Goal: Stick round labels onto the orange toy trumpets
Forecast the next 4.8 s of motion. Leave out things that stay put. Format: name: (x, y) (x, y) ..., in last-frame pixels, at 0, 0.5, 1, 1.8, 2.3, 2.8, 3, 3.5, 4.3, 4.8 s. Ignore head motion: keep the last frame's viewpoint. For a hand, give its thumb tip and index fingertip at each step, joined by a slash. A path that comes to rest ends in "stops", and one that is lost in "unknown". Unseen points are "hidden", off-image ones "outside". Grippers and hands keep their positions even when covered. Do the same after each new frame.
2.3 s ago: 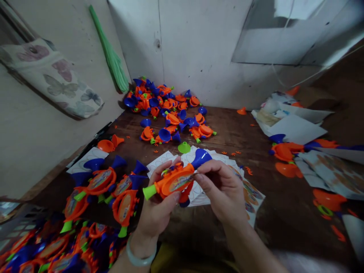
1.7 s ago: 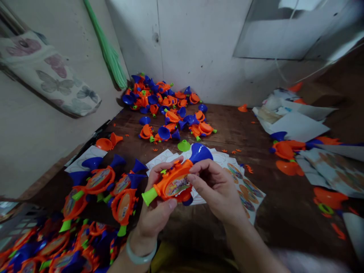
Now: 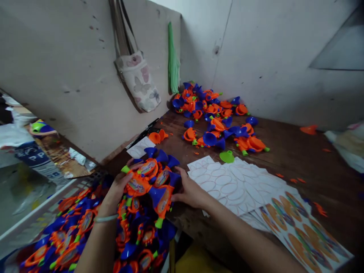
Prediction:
sheet of oval labels: (304, 231) (304, 231) (290, 230) (358, 252) (323, 212) (343, 218) (344, 220) (361, 237) outside (296, 179)
orange oval label: hidden hidden hidden hidden hidden hidden hidden (283, 230) (275, 213) (270, 221)
oval picture label: hidden hidden hidden hidden hidden hidden hidden hidden (286, 196) (290, 185)
right hand: (169, 201)/(171, 166) (135, 264)/(122, 234) (311, 246)/(318, 222) outside/(363, 229) (316, 225)/(315, 214) (323, 229)/(315, 219) (320, 220)/(307, 208) (295, 223)/(278, 215) (277, 210)/(293, 201) (242, 236)/(238, 243)

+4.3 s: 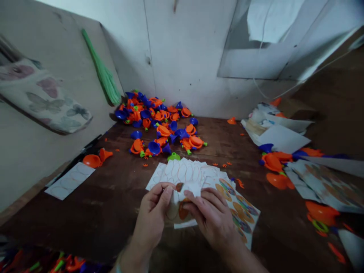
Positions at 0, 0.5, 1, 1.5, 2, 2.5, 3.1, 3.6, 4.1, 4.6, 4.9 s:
orange toy trumpet with blue bell: (137, 146) (137, 146) (143, 165) (155, 199) (161, 200) (163, 195) (169, 192) (168, 199) (166, 196) (164, 194) (165, 191)
sheet of oval labels: (183, 200) (182, 177) (179, 178) stops
sheet of oval labels: (242, 212) (242, 212) (242, 212) (242, 212) (242, 212) (255, 241) (263, 250) outside outside (271, 253) (271, 253)
orange oval label: (183, 210) (180, 220) (176, 231) (174, 193) (177, 203) (177, 201) (177, 199) (177, 202) (171, 197) (168, 196) (167, 194)
oval picture label: (192, 190) (192, 180) (191, 169) (190, 159) (196, 166) (195, 165) (208, 166) (213, 155) (220, 155) (193, 156) (194, 157)
left hand: (173, 185)/(175, 191) (173, 163)/(169, 162) unknown
right hand: (192, 204)/(187, 196) (174, 240)/(170, 250) (177, 218)/(176, 203) (164, 200)/(196, 167) (165, 207)/(204, 174) (169, 204)/(202, 172) (185, 194)/(216, 176) (187, 187)/(219, 164) (192, 179)/(224, 164) (175, 190)/(200, 159) (182, 183)/(201, 160)

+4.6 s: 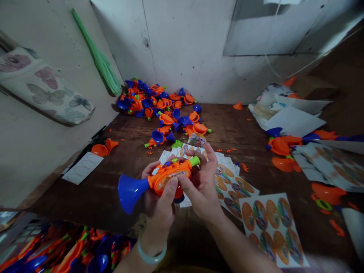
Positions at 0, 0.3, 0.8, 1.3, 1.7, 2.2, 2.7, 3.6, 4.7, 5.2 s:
orange toy trumpet with blue bell: (169, 178) (170, 176) (171, 174) (179, 163) (165, 177) (171, 176) (172, 175) (173, 179) hidden (117, 176)
sheet of oval labels: (273, 230) (273, 230) (294, 251) (283, 243) (273, 234) (260, 223) (255, 223) (258, 224) (273, 234) (258, 221)
orange oval label: (173, 178) (172, 177) (171, 177) (179, 164) hidden hidden hidden hidden hidden hidden
oval picture label: (197, 140) (198, 141) (199, 142) (207, 139) (175, 177) (179, 179) (179, 179) (176, 185) hidden (118, 174)
left hand: (172, 175)/(158, 165) (159, 171)/(161, 159) (171, 176)/(165, 160) (164, 178)/(169, 174) (161, 180)/(155, 168) (175, 195)/(164, 179) (173, 187)/(165, 179) (173, 192)/(168, 186) unknown
right hand: (179, 173)/(204, 143) (187, 166)/(205, 145) (184, 168)/(204, 147) (189, 166)/(212, 149) (174, 188)/(179, 171) (175, 179)/(189, 170) (176, 180)/(189, 172) (183, 172)/(185, 172) (143, 209)/(140, 199) outside

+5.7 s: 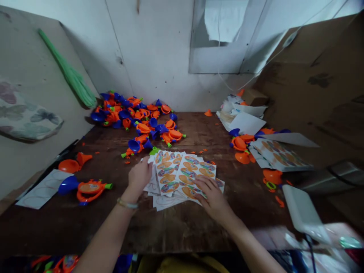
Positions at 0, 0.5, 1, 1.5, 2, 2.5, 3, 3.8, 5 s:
sheet of oval labels: (162, 161) (166, 160) (142, 148) (136, 149) (139, 166) (135, 168) (135, 179) (137, 179) (151, 168)
sheet of oval labels: (192, 177) (193, 174) (220, 177) (223, 179) stops
orange oval label: hidden hidden hidden hidden hidden (164, 171) (164, 176) (163, 183) hidden
oval picture label: hidden hidden hidden hidden hidden (153, 176) (156, 193) (160, 194) hidden
left hand: (152, 163)/(151, 159) (162, 158)/(158, 154) (133, 146)/(132, 147) (129, 165)/(129, 162) (123, 171)/(106, 157) (141, 174)/(137, 170) (137, 193)/(139, 183) (133, 174)/(132, 177) (141, 148)/(136, 142)
right hand: (195, 192)/(188, 182) (183, 201)/(177, 182) (208, 191)/(202, 182) (166, 175)/(165, 171) (168, 162)/(171, 151) (172, 183)/(168, 177) (158, 189)/(155, 174) (164, 185)/(162, 167) unknown

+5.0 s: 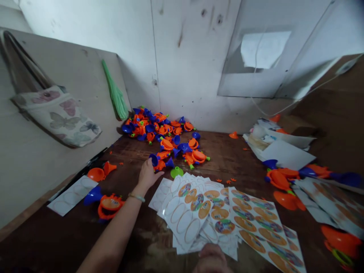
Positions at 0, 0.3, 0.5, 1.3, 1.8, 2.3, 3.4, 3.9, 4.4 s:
orange toy trumpet with blue bell: (160, 162) (153, 162) (151, 220) (163, 222) (163, 220) (163, 215) (160, 220) (162, 215) (158, 215)
orange oval label: hidden (221, 256) (219, 226) (179, 216) (176, 218) (175, 214) (167, 224) (166, 217) hidden
oval picture label: hidden (214, 185) (203, 175) (189, 182) (185, 185) (182, 183) (185, 180) (182, 172) (154, 218)
left hand: (163, 166)/(158, 159) (156, 168)/(153, 164) (159, 213)/(158, 205) (162, 244)/(159, 197) (176, 241)/(162, 204) (175, 228)/(162, 203) (167, 228)/(155, 206) (162, 224)/(162, 202) (164, 225)/(153, 199)

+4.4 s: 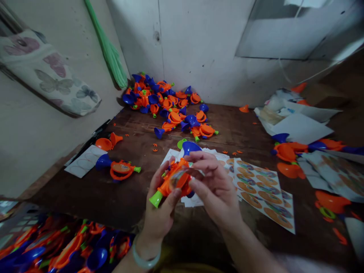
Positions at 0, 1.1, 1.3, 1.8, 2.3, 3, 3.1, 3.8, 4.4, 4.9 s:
orange toy trumpet with blue bell: (175, 177) (173, 171) (172, 173) (173, 177) (139, 184) stops
sheet of oval labels: hidden hidden hidden hidden (191, 176) (191, 204) (193, 209) (189, 192) (198, 189) (193, 198)
oval picture label: (180, 177) (181, 177) (176, 179) (177, 180) (141, 181) (138, 184) stops
left hand: (178, 186)/(167, 165) (174, 183)/(166, 165) (174, 185)/(165, 166) (177, 190)/(168, 169) (137, 185)/(130, 175) (193, 169)/(192, 157) (195, 172)/(193, 159) (191, 170)/(185, 162) (200, 171)/(194, 166) (200, 169)/(193, 164)
right hand: (184, 188)/(189, 172) (178, 177)/(189, 170) (182, 174)/(188, 170) (183, 167)/(184, 169) (198, 169)/(200, 153) (199, 176)/(197, 168) (200, 176)/(195, 174) (199, 208)/(189, 214) (206, 185)/(207, 170) (211, 189)/(210, 183)

